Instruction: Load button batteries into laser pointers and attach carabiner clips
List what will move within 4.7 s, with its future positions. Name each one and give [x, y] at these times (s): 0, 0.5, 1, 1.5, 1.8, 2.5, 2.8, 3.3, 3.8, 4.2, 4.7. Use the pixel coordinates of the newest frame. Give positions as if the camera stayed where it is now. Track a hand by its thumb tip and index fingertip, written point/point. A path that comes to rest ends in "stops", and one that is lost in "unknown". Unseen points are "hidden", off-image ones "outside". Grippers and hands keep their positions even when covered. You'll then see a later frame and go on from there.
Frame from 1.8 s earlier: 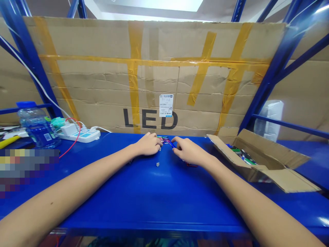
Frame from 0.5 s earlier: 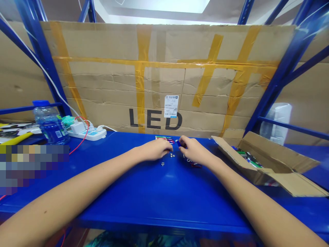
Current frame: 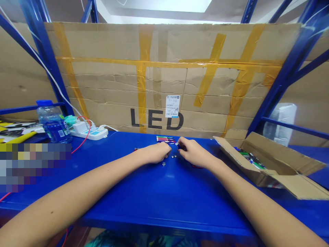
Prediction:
blue laser pointer: [179, 145] [177, 146] [178, 146] [179, 146] [178, 146] [179, 146] [177, 146] [177, 146] [184, 140] [181, 142] [180, 143]
silver button battery: [168, 154] [167, 146] [175, 146] hidden hidden hidden hidden hidden hidden hidden hidden
silver button battery: [173, 156] [173, 156] [173, 156] [172, 158] [172, 158] [171, 151] [175, 147] [176, 147] hidden hidden hidden
left hand: [164, 156]/[165, 159] [167, 147]/[166, 148] [172, 149]/[174, 149] [172, 158]/[170, 160] [172, 158]/[170, 159] [170, 151]/[168, 152] [174, 147]/[173, 147] [173, 149]/[176, 149] [173, 156]/[176, 157] [172, 159]/[173, 162] [170, 155]/[170, 155]

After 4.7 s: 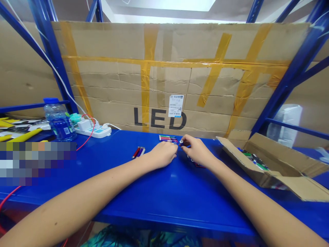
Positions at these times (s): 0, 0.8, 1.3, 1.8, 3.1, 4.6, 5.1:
blue laser pointer: [183, 142] [174, 142] [167, 131] [171, 141] [175, 142] [175, 145] [176, 141]
small silver end cap: [167, 162] [167, 162] [166, 162] [177, 141] [179, 142] [179, 145] [178, 141]
left hand: [174, 154]/[173, 154] [176, 145]/[177, 140] [168, 133]/[171, 131] [175, 145]/[176, 143] [176, 143]/[177, 146] [176, 146]/[176, 147] [175, 141]/[177, 144]
right hand: [183, 147]/[181, 145] [174, 148]/[176, 146] [168, 164]/[165, 165] [179, 141]/[179, 143] [178, 142]/[182, 144] [177, 144]/[182, 146] [179, 141]/[180, 143]

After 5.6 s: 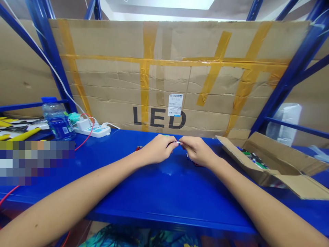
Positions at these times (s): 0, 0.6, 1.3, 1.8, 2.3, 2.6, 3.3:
left hand: [179, 144]/[177, 151] [177, 144]/[177, 144] [177, 147]/[175, 148] [176, 140]/[176, 145] [172, 145]/[174, 149] [177, 141]/[178, 143] [175, 145]/[175, 149]

